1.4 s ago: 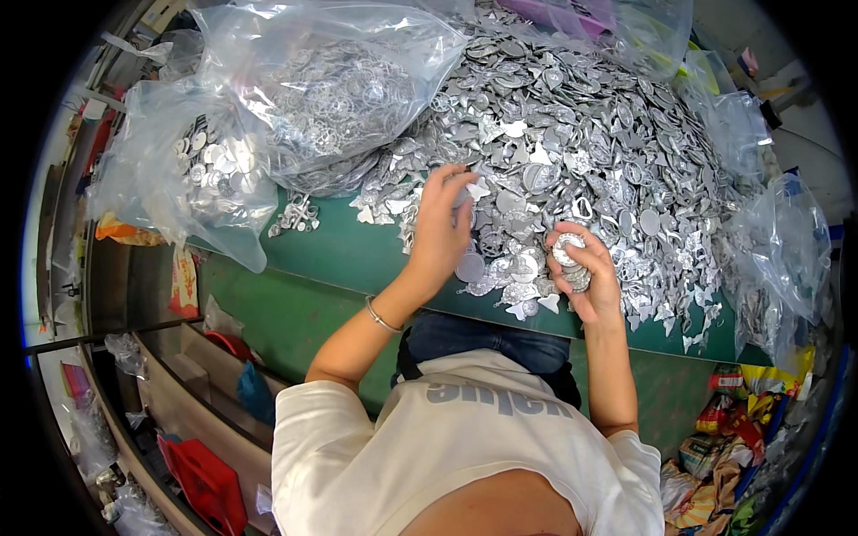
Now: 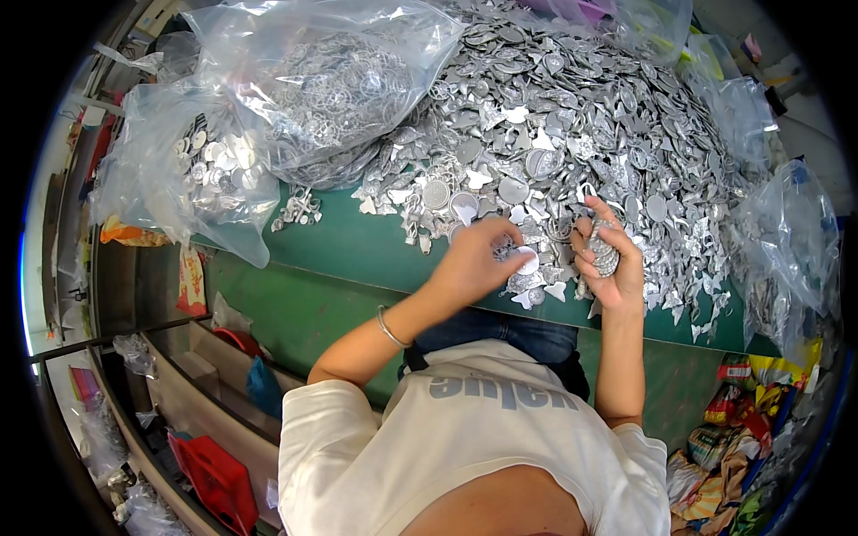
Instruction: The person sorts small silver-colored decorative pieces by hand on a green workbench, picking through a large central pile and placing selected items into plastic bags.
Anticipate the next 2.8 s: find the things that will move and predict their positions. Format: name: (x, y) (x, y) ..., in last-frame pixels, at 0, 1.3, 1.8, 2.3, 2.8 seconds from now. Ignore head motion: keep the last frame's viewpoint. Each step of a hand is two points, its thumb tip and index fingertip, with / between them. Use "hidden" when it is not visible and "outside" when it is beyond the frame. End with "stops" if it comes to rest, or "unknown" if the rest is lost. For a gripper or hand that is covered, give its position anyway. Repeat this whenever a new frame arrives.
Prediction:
stack of round silver discs: (599, 249) (549, 276) (516, 274) (486, 273) (483, 274)
round silver disc: (524, 260) (516, 297) hidden hidden hidden
left hand: (519, 255)/(518, 237) (500, 266)/(532, 259) (516, 238)/(540, 230) (479, 243)/(491, 243) (478, 245)/(491, 235)
right hand: (602, 225)/(585, 203) (531, 269)/(538, 253) (515, 233)/(513, 214) (512, 201)/(527, 186) (493, 160)/(472, 143)

